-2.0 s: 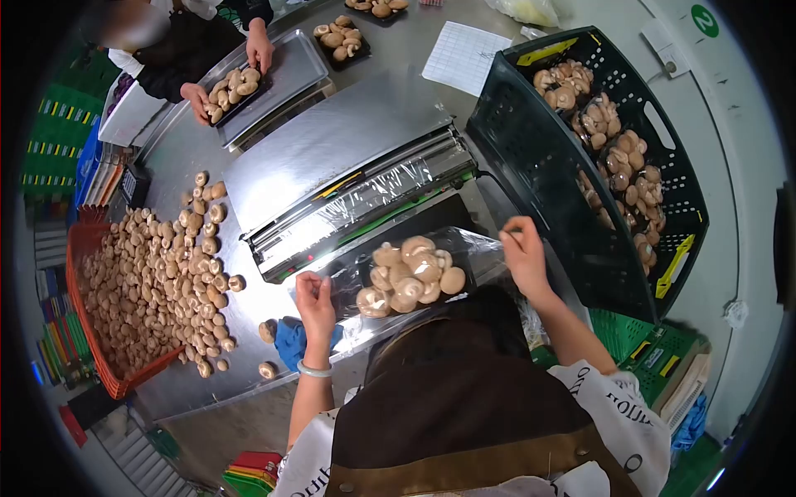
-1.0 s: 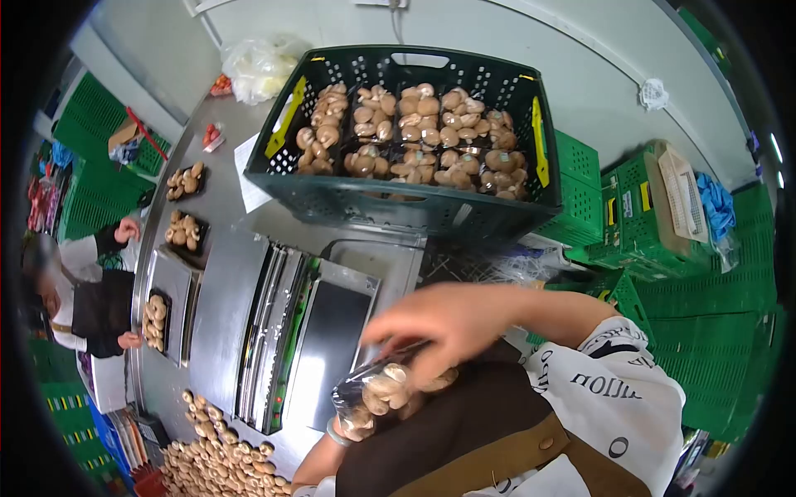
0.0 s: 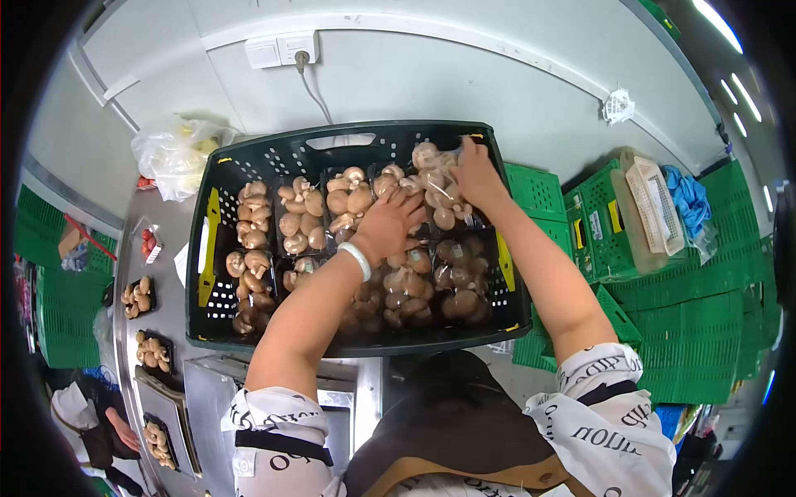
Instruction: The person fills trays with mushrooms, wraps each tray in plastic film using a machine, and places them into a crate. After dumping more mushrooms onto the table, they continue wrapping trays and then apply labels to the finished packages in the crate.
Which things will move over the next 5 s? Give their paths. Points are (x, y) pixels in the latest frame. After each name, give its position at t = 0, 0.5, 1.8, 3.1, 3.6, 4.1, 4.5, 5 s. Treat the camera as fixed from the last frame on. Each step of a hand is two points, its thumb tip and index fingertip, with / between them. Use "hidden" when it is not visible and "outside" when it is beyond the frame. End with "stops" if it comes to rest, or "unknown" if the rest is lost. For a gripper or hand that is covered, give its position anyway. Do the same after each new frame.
black tray of mushrooms: (442, 184) (420, 184) hidden (449, 192) stops
black tray of mushrooms: (159, 444) (159, 444) (160, 440) (224, 465) (224, 465) (246, 473) outside (319, 479)
clear plastic wrapping film: (272, 451) (272, 451) hidden (279, 460) (206, 471) (252, 457) (252, 485) (319, 465)
left hand: (418, 243)/(425, 208) (413, 250)/(416, 218) (152, 457)/(160, 454) outside outside (227, 484)/(233, 479) outside outside
right hand: (453, 168)/(466, 139) (433, 196)/(430, 162) (143, 428)/(145, 411) (257, 431)/(263, 421) (160, 434)/(164, 438) (219, 447)/(222, 438) (214, 478)/(226, 470) (298, 447)/(308, 435)

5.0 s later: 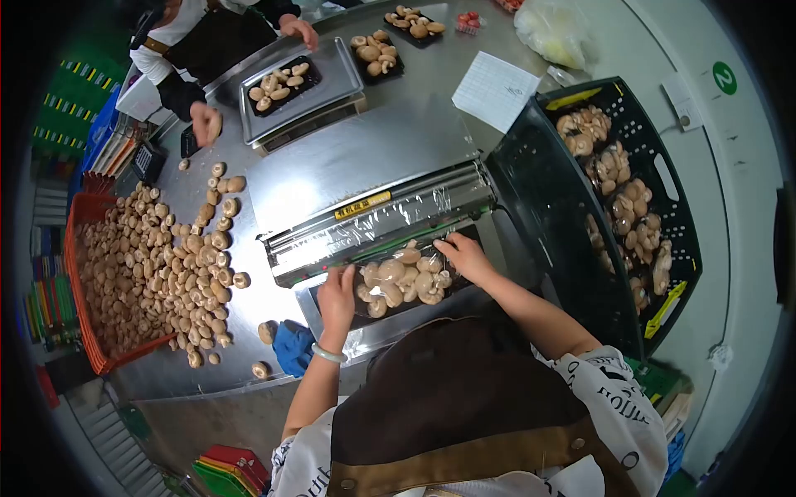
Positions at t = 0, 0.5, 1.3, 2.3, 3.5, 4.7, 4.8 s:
black tray of mushrooms: (402, 281) (433, 297) (525, 388) (586, 180) hidden hidden hidden
black tray of mushrooms: (281, 86) (281, 86) (281, 86) (281, 86) (281, 86) (357, 170) (357, 168)
clear plastic wrapping film: (398, 272) (426, 292) (378, 225) stops
left hand: (351, 271)/(347, 276) (350, 288)/(347, 283) (546, 372)/(551, 352) (557, 151)/(584, 141) (237, 110)/(240, 116) (318, 182)/(302, 165) (297, 198)/(285, 188)
right hand: (436, 242)/(445, 247) (512, 275)/(517, 272) (520, 354)/(510, 332) (596, 200)/(591, 194) (343, 89)/(352, 73) (388, 157)/(399, 128) (405, 159)/(415, 131)

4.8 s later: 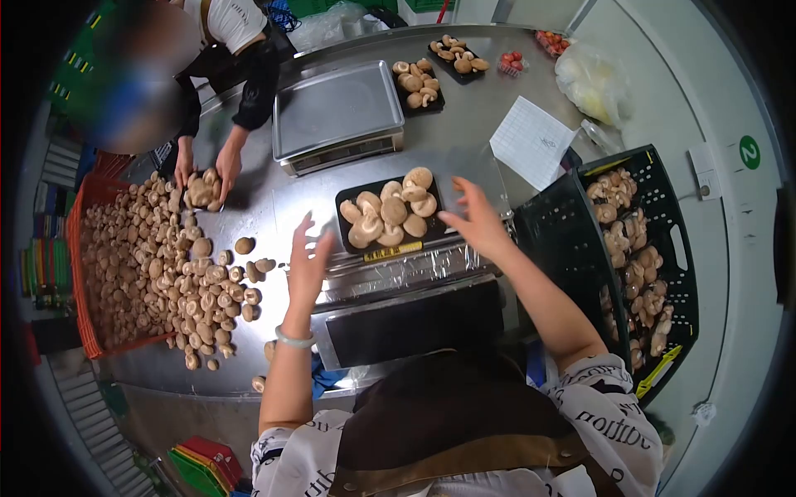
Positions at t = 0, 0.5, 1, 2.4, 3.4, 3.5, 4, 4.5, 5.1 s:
black tray of mushrooms: (389, 212) (389, 212) (389, 212) (425, 332) (469, 364) (473, 395) (504, 436) (653, 320) (616, 289)
clear plastic wrapping film: (404, 270) (406, 270) (389, 198) (423, 330) (409, 269) stops
left hand: (330, 239)/(317, 223) (330, 278)/(329, 291) (333, 170)/(333, 176) (385, 323)/(379, 322) (448, 348)/(451, 326) (469, 382)/(473, 358) (524, 462)/(538, 438) (634, 283)/(652, 272) (613, 256)/(630, 251)
right hand: (445, 215)/(457, 187) (481, 250)/(485, 259) (436, 149)/(438, 149) (458, 311)/(465, 307) (477, 356)/(472, 355) (472, 386)/(466, 387) (551, 455)/(556, 414) (678, 325)/(668, 315) (619, 312)/(626, 300)

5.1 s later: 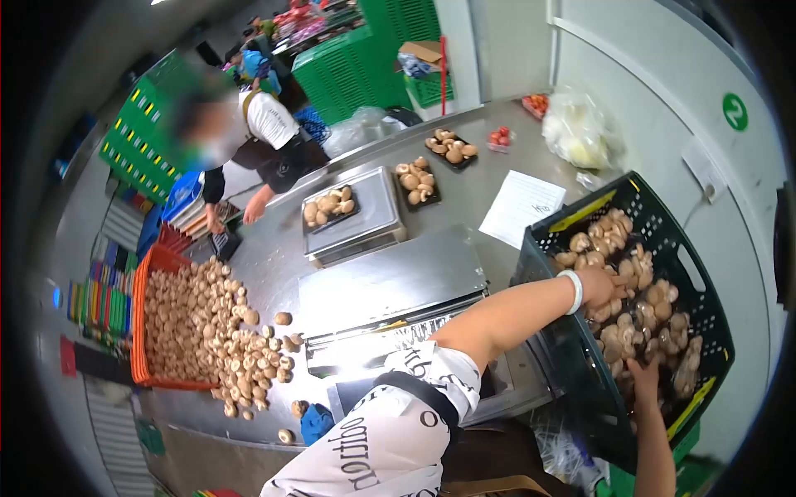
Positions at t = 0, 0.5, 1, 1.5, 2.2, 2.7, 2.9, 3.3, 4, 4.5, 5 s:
black tray of mushrooms: (330, 207) (330, 207) (330, 207) (334, 206) (387, 291) (389, 290) (389, 290) (389, 290) (392, 319) (402, 387) (417, 393)
clear plastic wrapping film: (404, 335) (404, 335) (404, 335) (404, 335) (404, 335) (395, 339) (396, 340) (367, 272) (393, 317) (400, 379) (414, 390)
left hand: (603, 303)/(623, 293) (407, 306)/(407, 313) (291, 243)/(296, 244) (310, 204)/(315, 212) (355, 291)/(348, 288) (324, 346)/(318, 349) (339, 343)/(336, 351) (288, 262)/(294, 266) (348, 301)/(352, 311) (353, 364)/(359, 378) (369, 386)/(365, 382)
right hand: (627, 362)/(638, 346) (600, 346)/(612, 324) (378, 246)/(384, 238) (345, 195)/(356, 183) (410, 286)/(415, 260) (458, 316)/(472, 310) (448, 318)/(456, 325) (438, 225)/(431, 233) (409, 288)/(420, 288) (420, 349)/(437, 357) (461, 373)/(467, 374)

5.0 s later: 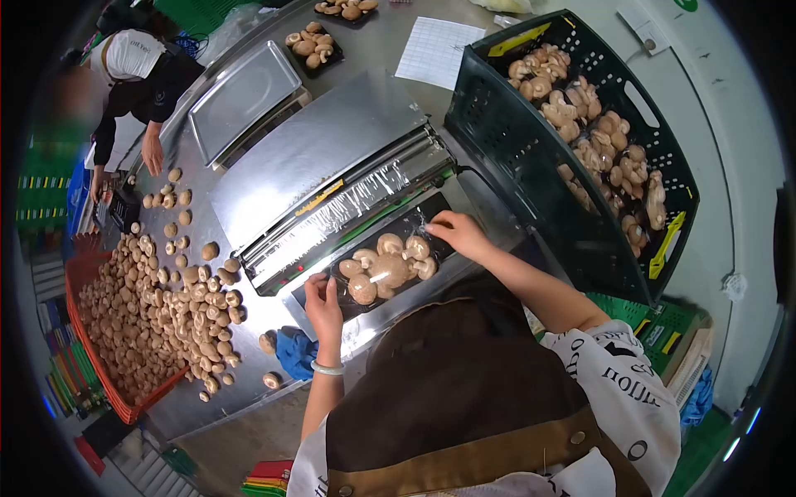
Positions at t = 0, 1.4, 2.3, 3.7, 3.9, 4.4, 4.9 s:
black tray of mushrooms: (386, 267) (433, 269) (609, 256) hidden hidden hidden hidden
black tray of mushrooms: (312, 47) (312, 47) (312, 47) (312, 47) (312, 47) (313, 48) (350, 65)
clear plastic wrapping film: (381, 265) (347, 212) stops
left hand: (329, 280)/(324, 278) (386, 242)/(393, 224) (574, 221)/(578, 211) (342, 144)/(343, 140) (269, 139)/(274, 139) (290, 42)/(288, 39) (322, 42)/(324, 55)
right hand: (428, 226)/(434, 227) (466, 265)/(461, 257) (634, 258)/(636, 220) (516, 153)/(514, 127) (360, 91)/(358, 76) (341, 50)/(339, 44) (384, 52)/(382, 60)

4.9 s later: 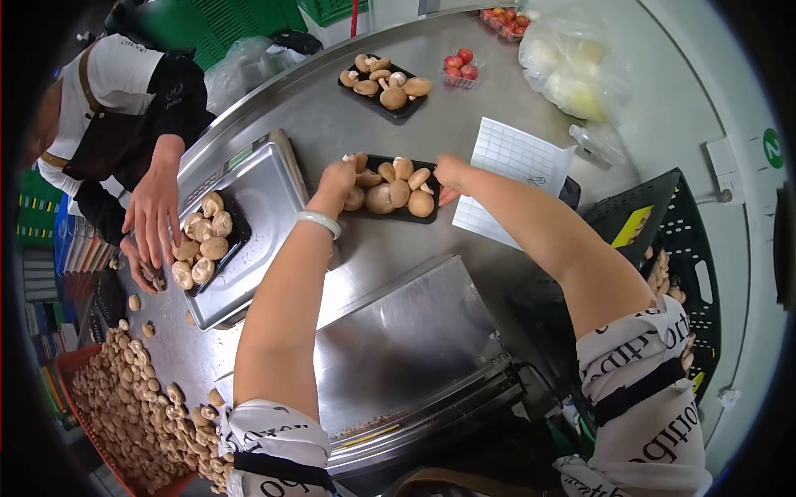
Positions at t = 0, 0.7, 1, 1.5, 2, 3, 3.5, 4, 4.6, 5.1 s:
black tray of mushrooms: (389, 188) (354, 369) (353, 390) (354, 380) (353, 404) (353, 404) (377, 446) outside (446, 486) (482, 459)
clear plastic wrapping film: (398, 430) (398, 430) (398, 430) (398, 430) (398, 430) (352, 383) (372, 428) (423, 492) (437, 476) (410, 444)
left hand: (352, 153)/(352, 168) (283, 401)/(293, 380) (288, 420)/(275, 403) (292, 395)/(288, 381) (270, 453)/(261, 444) (277, 389)/(280, 391) (303, 443)/(314, 439) outside (367, 490)/(361, 492) (456, 460)/(461, 446)
right hand: (436, 173)/(432, 182) (391, 318)/(387, 304) (390, 356)/(389, 340) (392, 359)/(392, 341) (452, 391)/(455, 365) (373, 341)/(380, 330) (402, 426)/(415, 407) (461, 489)/(469, 475) (514, 461)/(515, 454) (504, 443)/(500, 440)

